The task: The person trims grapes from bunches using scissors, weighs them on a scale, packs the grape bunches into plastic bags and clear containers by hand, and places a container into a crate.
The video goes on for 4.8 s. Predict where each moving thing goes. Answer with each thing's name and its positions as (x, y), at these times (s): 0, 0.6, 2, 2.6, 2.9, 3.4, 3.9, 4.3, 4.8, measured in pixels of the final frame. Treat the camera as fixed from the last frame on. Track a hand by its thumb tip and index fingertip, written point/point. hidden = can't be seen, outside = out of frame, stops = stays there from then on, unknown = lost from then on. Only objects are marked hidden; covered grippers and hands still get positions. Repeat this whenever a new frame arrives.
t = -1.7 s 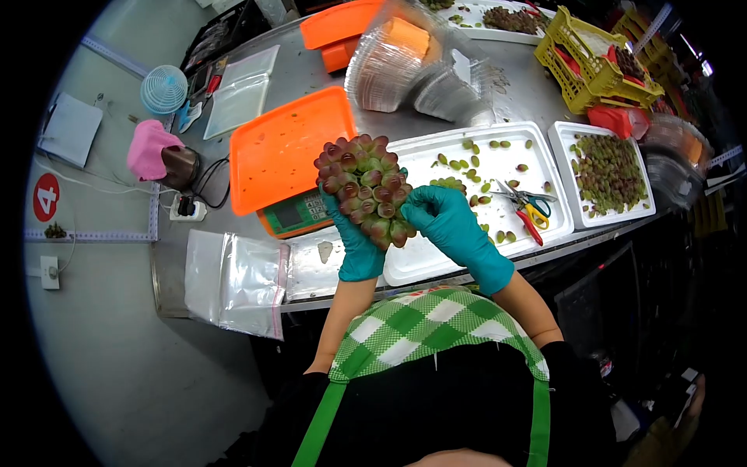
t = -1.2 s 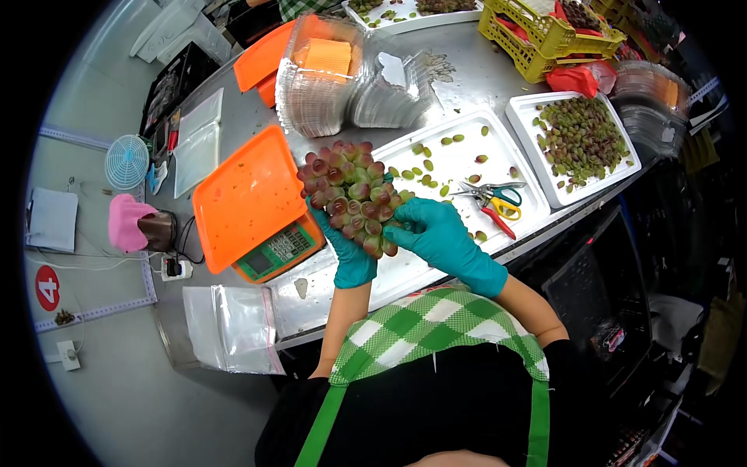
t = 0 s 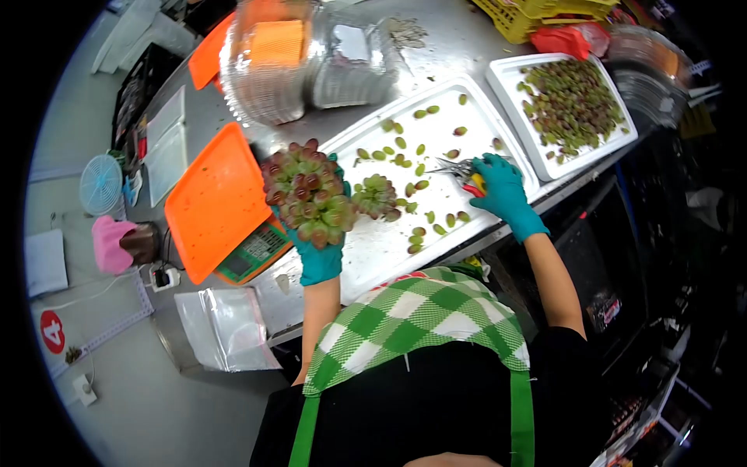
large red-green grape bunch: (308, 194) (308, 198) (308, 207) (301, 208) (312, 212) (323, 215) (301, 219) (320, 221) (313, 219)
yellow and teal scissors: (472, 177) (469, 178) (400, 230) (399, 234) (330, 203) (334, 212) (380, 193) (373, 211) (382, 199)
left hand: (286, 186)/(306, 160) (280, 191)/(303, 164) (263, 211)/(288, 171) (278, 198)/(302, 171) (281, 210)/(302, 193) (294, 213)/(318, 193) (277, 200)/(296, 165) (288, 198)/(310, 166) (284, 191)/(313, 162)
right hand: (474, 203)/(474, 163) (484, 187)/(475, 162) (420, 239)/(407, 214) (423, 235)/(395, 208) (338, 218)/(329, 182) (331, 219)/(327, 186) (415, 178)/(385, 165) (401, 184)/(387, 174) (425, 187)/(373, 173)

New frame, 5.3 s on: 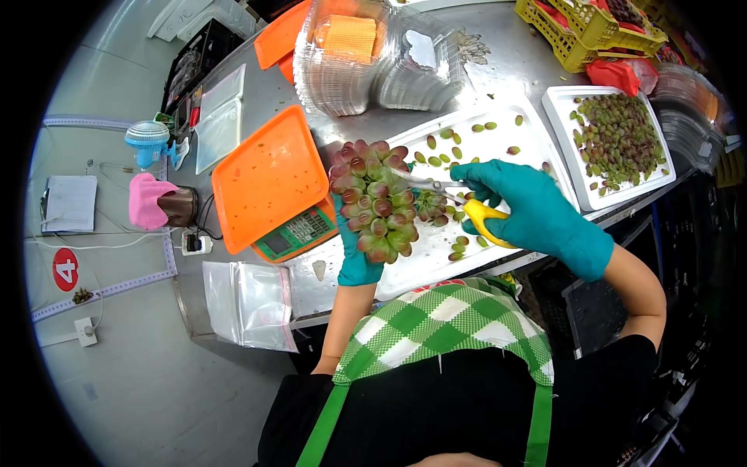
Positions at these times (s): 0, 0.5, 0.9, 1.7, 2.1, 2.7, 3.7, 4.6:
large red-green grape bunch: (373, 198) (378, 203) (354, 211) (423, 179) (439, 174) (388, 194) (256, 195) (258, 201)
yellow and teal scissors: (463, 198) (403, 198) (480, 197) (500, 197) stops
left hand: (341, 178)/(378, 158) (332, 193)/(367, 163) (316, 191)/(353, 162) (378, 161)/(384, 145) (393, 172)/(385, 144) (344, 207)/(378, 170) (233, 186)/(252, 172) (196, 254)/(205, 244)
right hand: (470, 220)/(459, 178) (407, 210)/(405, 177) (478, 209)/(493, 185) (458, 155)/(433, 144) (474, 155)/(434, 151) (422, 212)/(425, 156) (469, 210)/(471, 185) (477, 215)/(479, 196)

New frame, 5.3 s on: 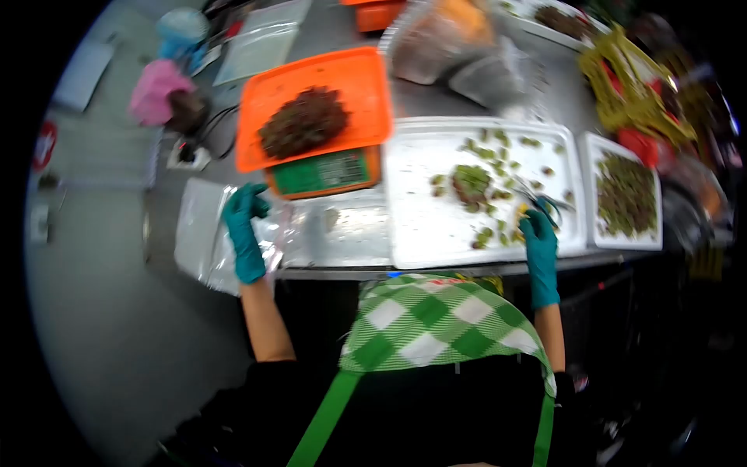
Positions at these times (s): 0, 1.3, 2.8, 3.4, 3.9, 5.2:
large red-green grape bunch: (303, 123) (322, 114) (286, 102) (276, 95) (275, 91) (282, 93)
red-handled pruning shears: (547, 208) (538, 201) (441, 167) (364, 120) (338, 85) (324, 89)
left hand: (246, 189)/(259, 188) (343, 124)/(341, 81) (281, 77)/(278, 54) (294, 67)/(301, 50) (288, 58)/(296, 41) (290, 67)/(301, 46)
right hand: (523, 222)/(525, 212) (517, 216)/(525, 213) (438, 179)/(442, 178) (361, 129)/(374, 135) (346, 96)/(359, 89) (336, 99)/(345, 103)

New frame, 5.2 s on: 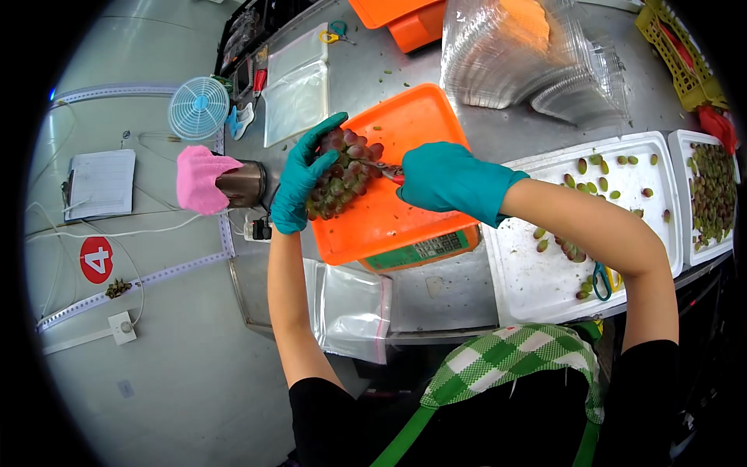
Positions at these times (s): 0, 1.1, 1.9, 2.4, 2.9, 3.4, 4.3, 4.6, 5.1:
red-handled pruning shears: (393, 173) (387, 176) (391, 172) (389, 172) (389, 166) (397, 168) (514, 259) (588, 295) (612, 303)
small grape cluster: hidden hidden hidden hidden hidden (351, 153) (450, 254) (507, 275) (572, 273)
left hand: (340, 156)/(341, 120) (322, 160)/(327, 151) (325, 162)/(329, 151) (325, 162)/(328, 150) (334, 167)/(327, 153) (339, 175)/(327, 155) (406, 250)/(447, 215) (459, 260)/(503, 221) (549, 266)/(574, 231)
right hand: (414, 191)/(425, 188) (396, 198)/(418, 192) (408, 188)/(414, 184) (404, 194)/(415, 178) (416, 188)/(419, 167) (404, 195)/(422, 165) (541, 255)/(534, 226) (614, 302)/(612, 266) (605, 329)/(622, 288)

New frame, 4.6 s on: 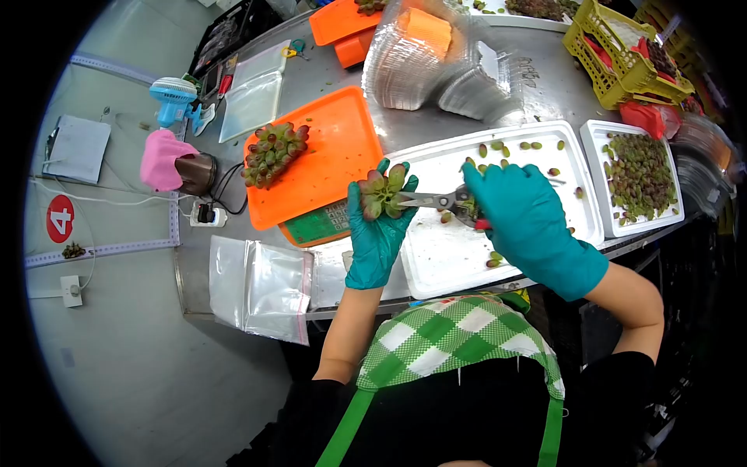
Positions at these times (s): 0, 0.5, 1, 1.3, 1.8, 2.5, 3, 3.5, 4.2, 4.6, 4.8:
red-handled pruning shears: (459, 204) (501, 233) (507, 235) (515, 238) (553, 225) (536, 226) (534, 224) (522, 223) (526, 219) (543, 212) (547, 208)
small grape cluster: (384, 193) (449, 201) (468, 205) (481, 205) (480, 201) (442, 196) (423, 190) (425, 215) (429, 236) (435, 241) (437, 238)
left hand: (348, 187)/(387, 165) (419, 185)/(450, 171) (447, 183)/(470, 174) (466, 181)/(482, 175) (446, 175)/(500, 172) (414, 177)/(460, 162) (385, 178)/(436, 157) (404, 198)/(437, 185) (431, 225)/(436, 213) (450, 248)/(437, 223) (447, 246)/(440, 218)
right hand: (492, 215)/(471, 171) (502, 259)/(510, 219) (506, 262)/(516, 228) (511, 261)/(524, 230) (540, 239)/(556, 221) (525, 237)/(537, 219) (522, 238)/(534, 218) (511, 241)/(522, 219) (516, 236)/(529, 215) (535, 229)/(552, 204) (540, 225)/(560, 196)

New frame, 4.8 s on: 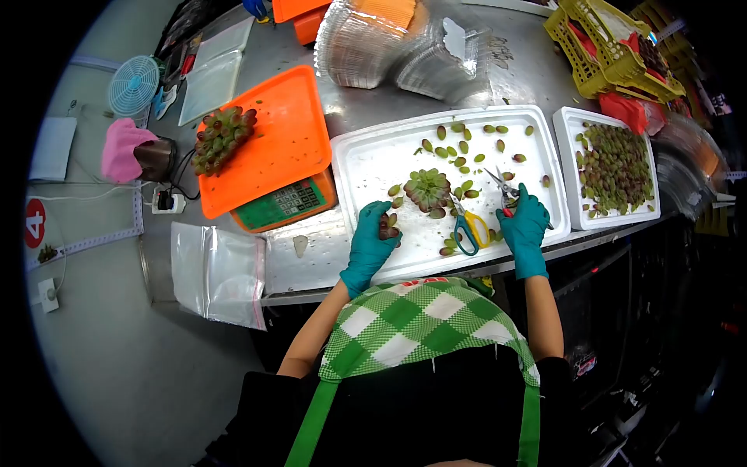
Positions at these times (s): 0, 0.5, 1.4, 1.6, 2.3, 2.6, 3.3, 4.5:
large red-green grape bunch: (223, 139) (223, 139) (223, 139) (224, 145) (234, 250) (280, 245) (383, 237) (362, 225)
small grape cluster: (388, 225) (369, 239) (369, 239) (369, 239) (369, 239) (369, 239) hidden hidden
left hand: (398, 234)/(390, 204) (379, 241)/(357, 205) (202, 120)/(216, 116) (207, 137)/(212, 122) (210, 259)/(225, 211) (240, 253)/(279, 213) (375, 262)/(391, 224) (334, 234)/(354, 208)
right hand: (501, 213)/(524, 184) (459, 188)/(471, 158) (219, 142)/(228, 142) (213, 150)/(222, 139) (250, 264)/(233, 213) (280, 249)/(249, 227) (396, 237)/(398, 218) (471, 234)/(473, 216)

